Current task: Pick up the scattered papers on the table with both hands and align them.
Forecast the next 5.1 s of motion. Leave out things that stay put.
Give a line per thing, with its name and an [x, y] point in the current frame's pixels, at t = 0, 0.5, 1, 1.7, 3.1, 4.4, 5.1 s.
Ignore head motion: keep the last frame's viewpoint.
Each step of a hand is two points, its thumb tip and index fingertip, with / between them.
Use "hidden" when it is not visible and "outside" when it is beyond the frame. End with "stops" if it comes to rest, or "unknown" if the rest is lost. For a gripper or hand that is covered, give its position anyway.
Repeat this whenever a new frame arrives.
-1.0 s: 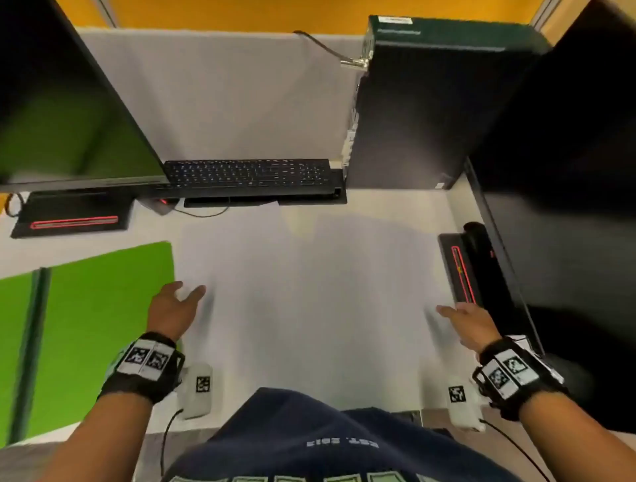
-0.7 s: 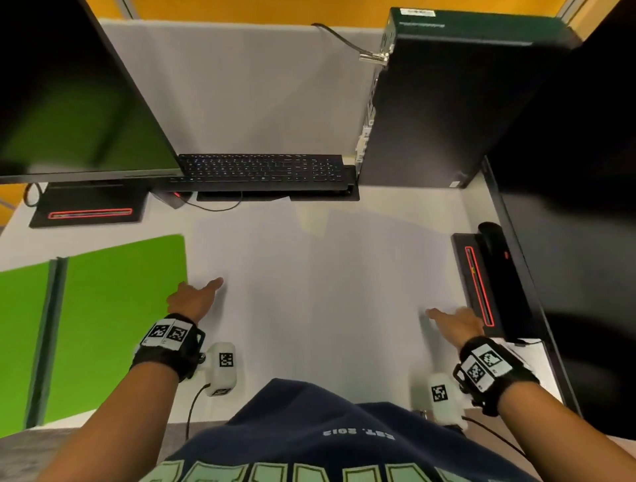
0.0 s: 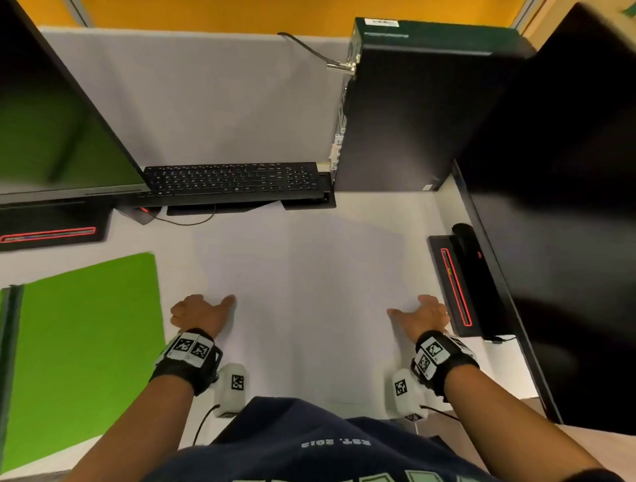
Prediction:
white paper sheets: [308, 303] [310, 296] [307, 300] [294, 295] [284, 247] [288, 192] [282, 225]
left hand: [231, 296]/[193, 302] [269, 287]/[228, 296] [275, 308]/[238, 307] [283, 322]/[260, 317] [265, 290]/[270, 271] [254, 242]/[250, 223] [260, 265]/[247, 244]
right hand: [390, 312]/[422, 299] [351, 300]/[401, 289] [350, 315]/[388, 293] [345, 314]/[363, 310] [342, 277]/[340, 263] [373, 244]/[394, 277] [348, 262]/[361, 236]

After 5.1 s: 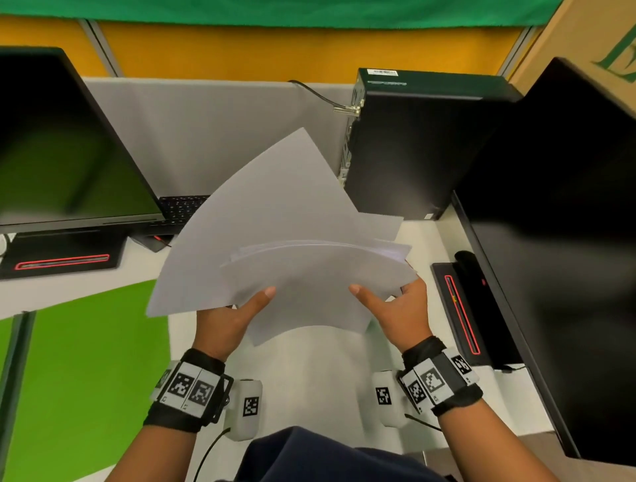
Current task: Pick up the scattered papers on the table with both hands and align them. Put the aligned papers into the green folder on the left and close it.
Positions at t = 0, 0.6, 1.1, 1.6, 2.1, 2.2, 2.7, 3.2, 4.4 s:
white paper sheets: [293, 253] [315, 282] [312, 286] [308, 286] [310, 278] [299, 274] [88, 347] [93, 382] hidden
green folder: [75, 378] [75, 378] [75, 378] [75, 378] [75, 378] [75, 378] [75, 378] [77, 401] [93, 380]
left hand: [273, 291]/[260, 271] [278, 302]/[262, 266] [211, 259]/[255, 247] [208, 265]/[247, 244] [264, 296]/[257, 276] [251, 292]/[244, 275] outside outside outside
right hand: [356, 289]/[368, 263] [350, 297]/[370, 263] [346, 288]/[366, 259] [338, 289]/[362, 256] [351, 297]/[356, 272] [346, 288]/[346, 269] [141, 335]/[139, 319] [142, 364]/[153, 345] [194, 328]/[180, 332]

